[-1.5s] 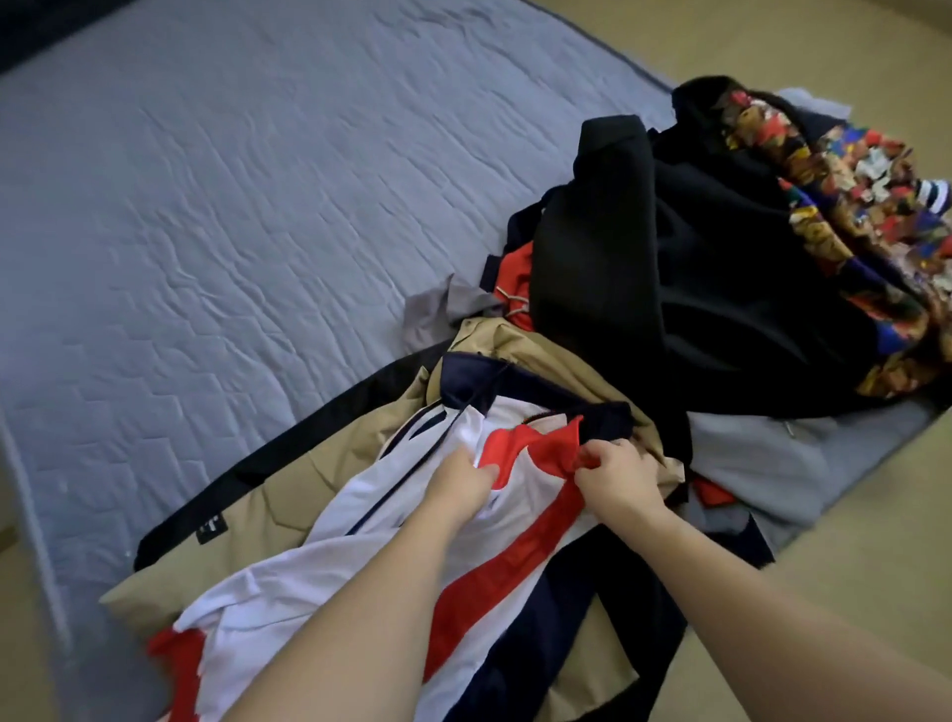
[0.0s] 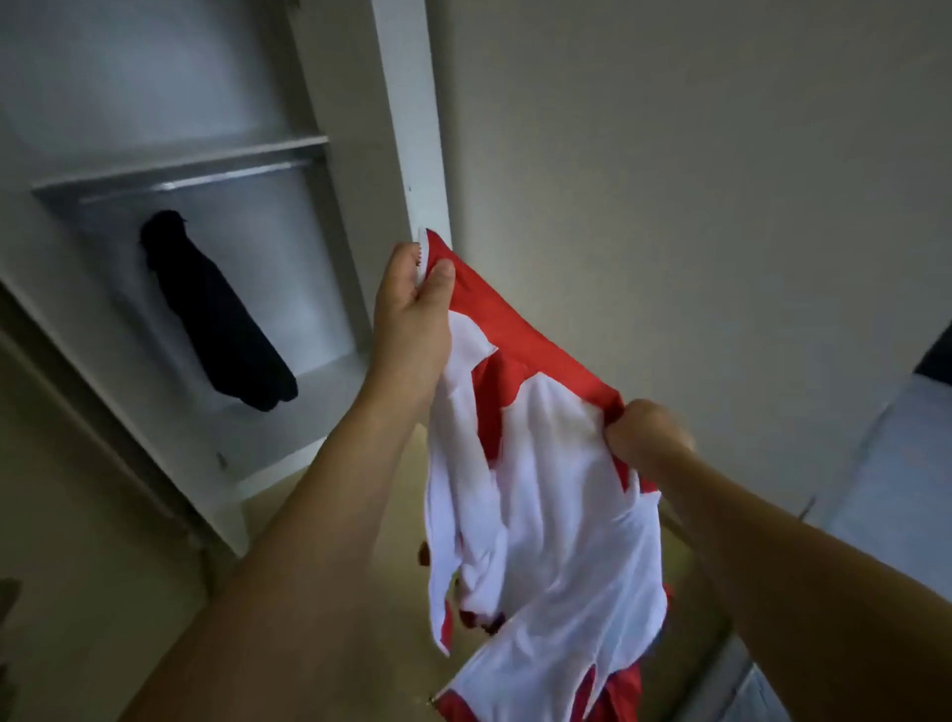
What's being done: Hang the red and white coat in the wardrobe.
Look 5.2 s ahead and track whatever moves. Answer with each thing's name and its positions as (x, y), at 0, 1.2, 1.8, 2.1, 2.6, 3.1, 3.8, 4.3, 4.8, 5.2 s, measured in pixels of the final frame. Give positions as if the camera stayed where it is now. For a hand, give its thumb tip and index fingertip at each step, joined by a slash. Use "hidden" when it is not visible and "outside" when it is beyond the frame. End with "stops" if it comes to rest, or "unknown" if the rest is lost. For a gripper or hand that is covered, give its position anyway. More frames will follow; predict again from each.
red and white jacket: (535, 499) (265, 247) (237, 235) (226, 241) (235, 253) (267, 252) (282, 229) (293, 213) (309, 205) (279, 201)
white wire hanger: hidden hidden hidden hidden (123, 228) (194, 201) (241, 189) (258, 182) (271, 160) (261, 146)
left hand: (445, 258)/(449, 271) (221, 245)/(222, 245) (123, 245)/(115, 247) (109, 261)/(106, 263) (123, 229)/(130, 243) (178, 196)/(178, 208) (225, 189)/(221, 203) (207, 203)/(213, 206) (255, 215)/(258, 217) (174, 128)/(181, 141)
right hand: (613, 412)/(620, 430) (266, 171)/(264, 176) (219, 192)/(218, 190) (211, 201)/(212, 200) (228, 203)/(233, 211) (229, 189)/(232, 201) (242, 174)/(246, 181) (247, 146)/(258, 157) (266, 122)/(273, 133) (264, 125)/(277, 130)

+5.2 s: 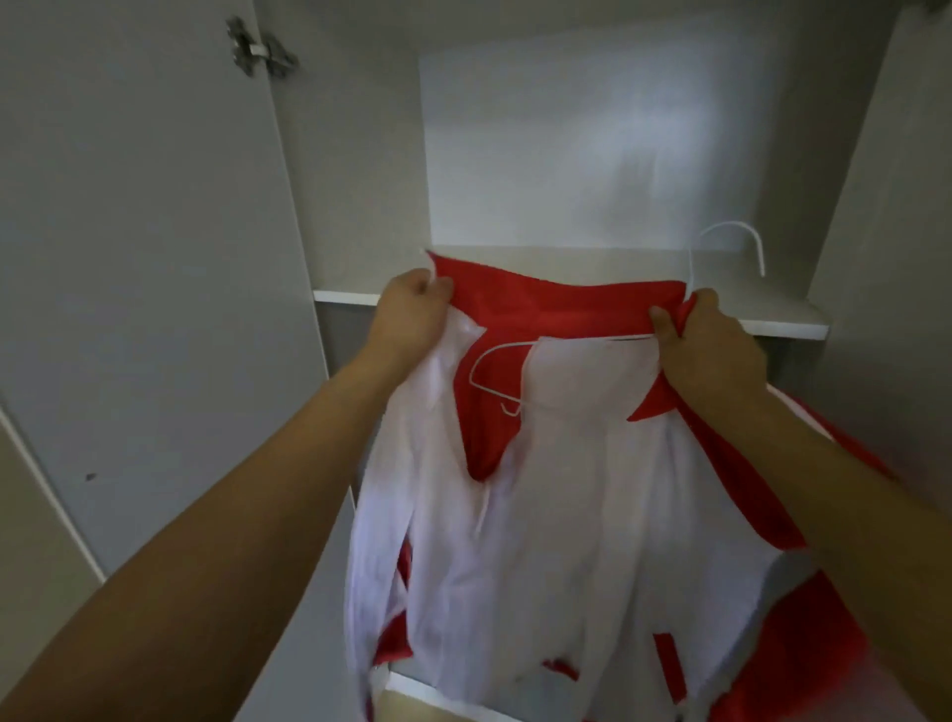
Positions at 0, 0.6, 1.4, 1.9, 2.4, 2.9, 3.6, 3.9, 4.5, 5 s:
red and white jacket: (580, 491) (586, 480) (632, 481) (672, 478) (679, 514) (626, 546) (621, 571) (605, 577) (627, 587) (624, 604)
white wire hanger: (625, 339) (610, 263) (713, 249) (736, 259) (793, 326) (717, 403) (710, 434) (657, 435) (691, 448) (684, 479)
left hand: (445, 282)/(445, 309) (550, 286)/(541, 313) (570, 475)/(570, 462) (688, 537)/(686, 491) (535, 518)/(537, 514) (591, 437)/(599, 424) (532, 480)/(536, 478) (571, 464)/(589, 458) (586, 499)/(582, 457) (556, 472)/(567, 489)
right hand: (655, 301)/(687, 311) (530, 366)/(595, 300) (664, 302)/(695, 290) (695, 307)/(726, 286) (760, 375)/(814, 334) (664, 468)/(645, 428) (656, 508)/(655, 461) (609, 510)/(610, 499) (645, 500)/(637, 482) (644, 522)/(635, 512)

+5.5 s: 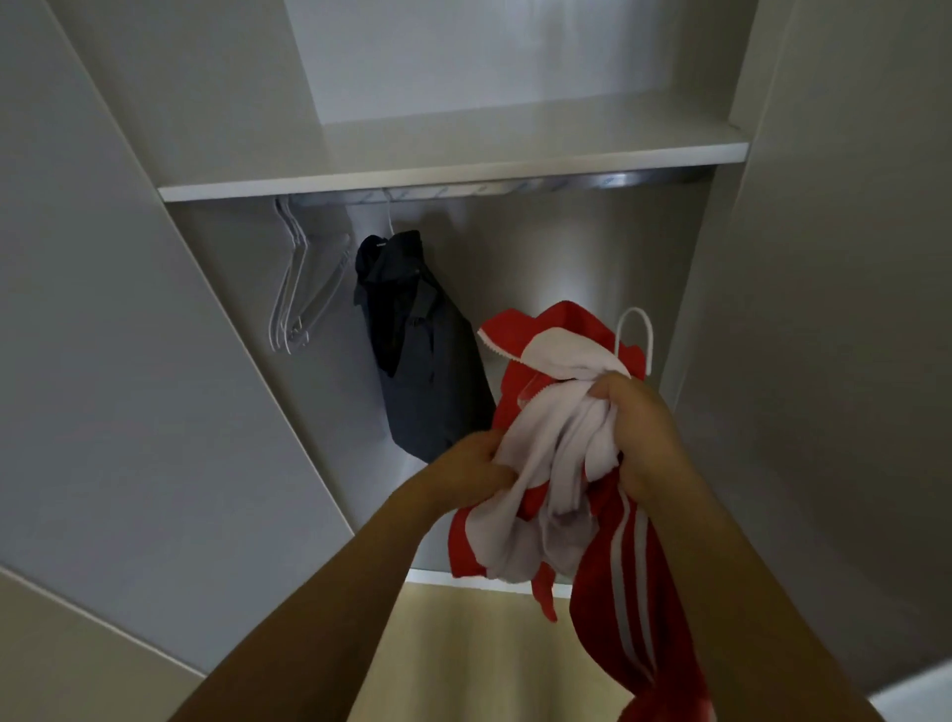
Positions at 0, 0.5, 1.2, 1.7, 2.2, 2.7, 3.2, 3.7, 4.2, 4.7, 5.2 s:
red and white jacket: (565, 469) (569, 476) (568, 495) (558, 516) (564, 534) (566, 539) (570, 544) (575, 539) (596, 532) (596, 513) (612, 518)
white wire hanger: (620, 335) (654, 361) (606, 379) (610, 386) (607, 389) (606, 387) (599, 392) (595, 397) (595, 391) (622, 375) (658, 339)
left hand: (525, 471)/(530, 446) (495, 342)/(521, 372) (548, 375)/(560, 375) (524, 405)/(535, 406) (524, 418)/(524, 408) (536, 407)/(541, 407) (557, 422)/(565, 417) (555, 443)/(562, 440) (554, 440)/(561, 440) (554, 433)/(566, 432) (580, 471)/(577, 450)
right hand: (587, 391)/(578, 382) (608, 403)/(614, 391) (550, 427)/(565, 390) (587, 418)/(571, 430) (574, 423)/(560, 431) (584, 421)/(567, 424) (577, 439)/(561, 444) (575, 443)/(558, 450) (577, 419)/(564, 433) (592, 409)/(579, 425) (626, 370)/(614, 374)

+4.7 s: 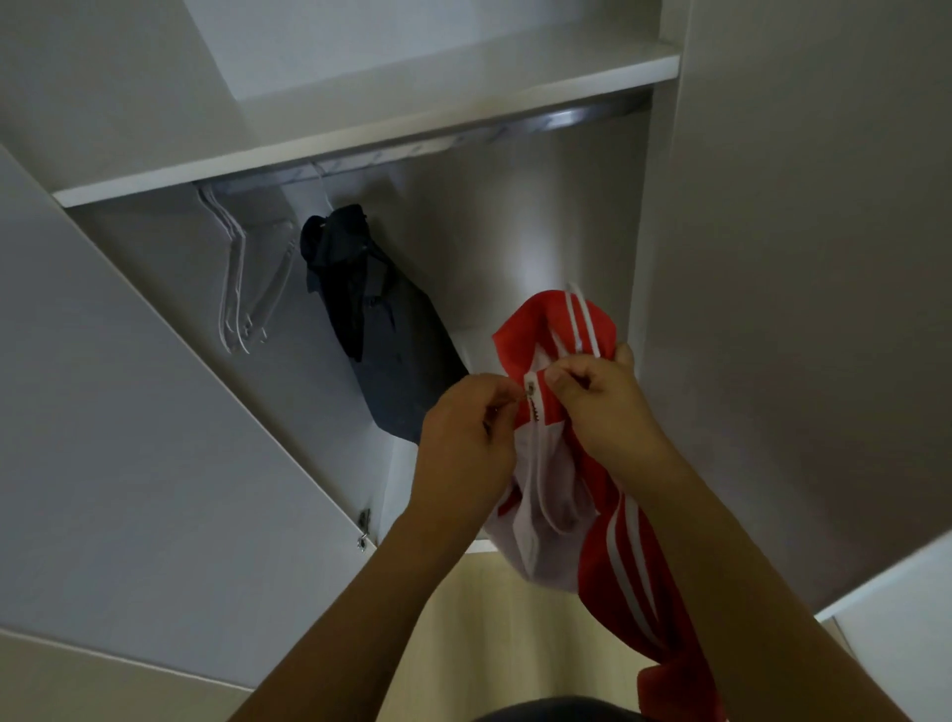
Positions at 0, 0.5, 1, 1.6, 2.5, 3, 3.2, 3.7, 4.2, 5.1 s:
red and white jacket: (565, 469) (581, 471) (576, 452) (539, 441) (513, 445) (522, 458) (526, 460) (543, 434) (561, 411) (576, 322)
white wire hanger: (576, 325) (606, 281) (623, 322) (564, 330) (565, 339) (554, 355) (544, 355) (607, 328) (586, 273) (657, 129)
left hand: (513, 394)/(524, 392) (543, 430)/(539, 408) (504, 340)/(514, 351) (465, 325)/(474, 333) (449, 320)/(466, 332) (456, 314)/(468, 327) (460, 316)/(472, 326) (438, 351)/(445, 373) (572, 365)/(540, 361) (522, 391)/(508, 395)
right hand: (550, 364)/(538, 382) (579, 318)/(566, 324) (570, 363)/(575, 372) (536, 382)/(549, 397) (528, 412)/(545, 413) (525, 397)/(518, 386) (523, 390)/(529, 383) (579, 374)/(570, 376) (578, 316)/(572, 325) (595, 218)/(588, 222)

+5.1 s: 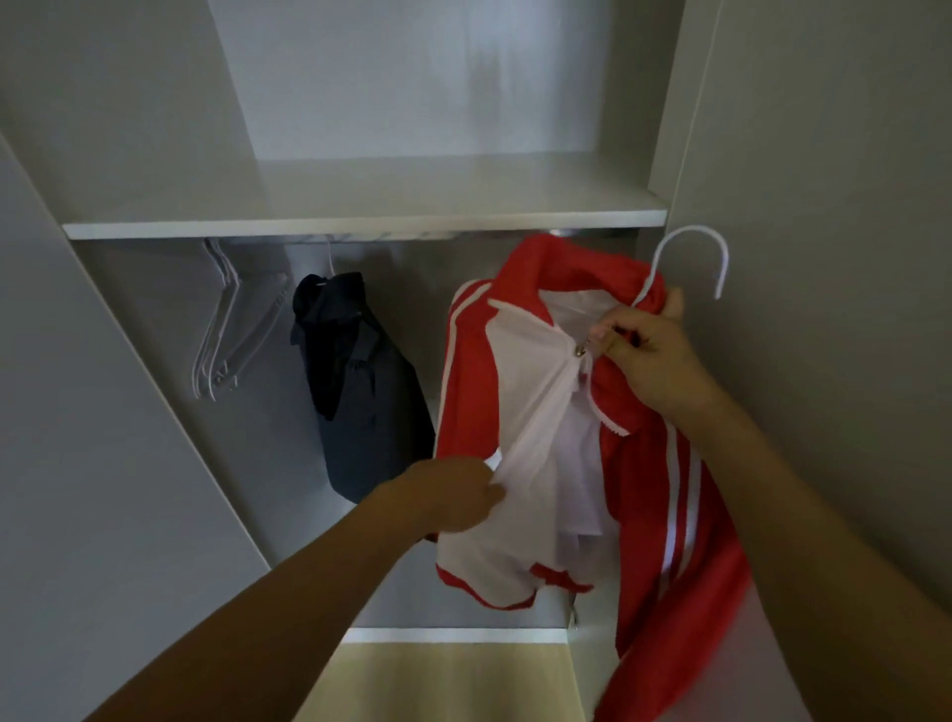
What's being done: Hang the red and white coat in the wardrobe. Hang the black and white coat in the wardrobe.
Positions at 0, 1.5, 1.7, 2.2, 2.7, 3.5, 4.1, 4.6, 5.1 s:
red and white jacket: (573, 432) (446, 507) (415, 470) (415, 376) (423, 378) outside stops
white wire hanger: (652, 275) (454, 373) (432, 355) (376, 264) (382, 274) stops
left hand: (506, 483)/(489, 483) (392, 426)/(379, 461) (393, 403)/(403, 422) (386, 315)/(393, 324) (407, 342)/(404, 346) (566, 399)/(574, 388) unknown
right hand: (591, 335)/(587, 340) (431, 315)/(430, 314) (406, 314)/(397, 307) (425, 288)/(425, 284) (453, 327)/(457, 300) (631, 481)/(654, 440) unknown

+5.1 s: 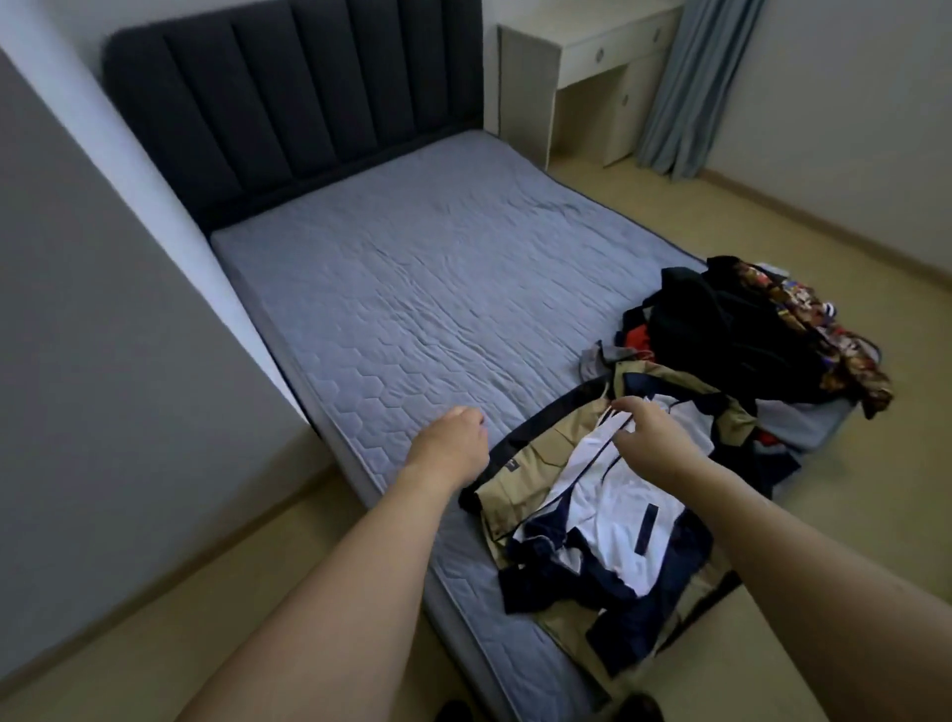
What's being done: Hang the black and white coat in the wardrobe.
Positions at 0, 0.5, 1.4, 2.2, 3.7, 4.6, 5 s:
black and white jacket: (625, 514) (625, 514) (604, 426) outside hidden hidden hidden
left hand: (480, 425)/(477, 421) (639, 388)/(639, 387) (577, 352)/(587, 347) unknown
right hand: (624, 432)/(613, 402) (694, 413)/(704, 414) (638, 357)/(635, 380) outside unknown

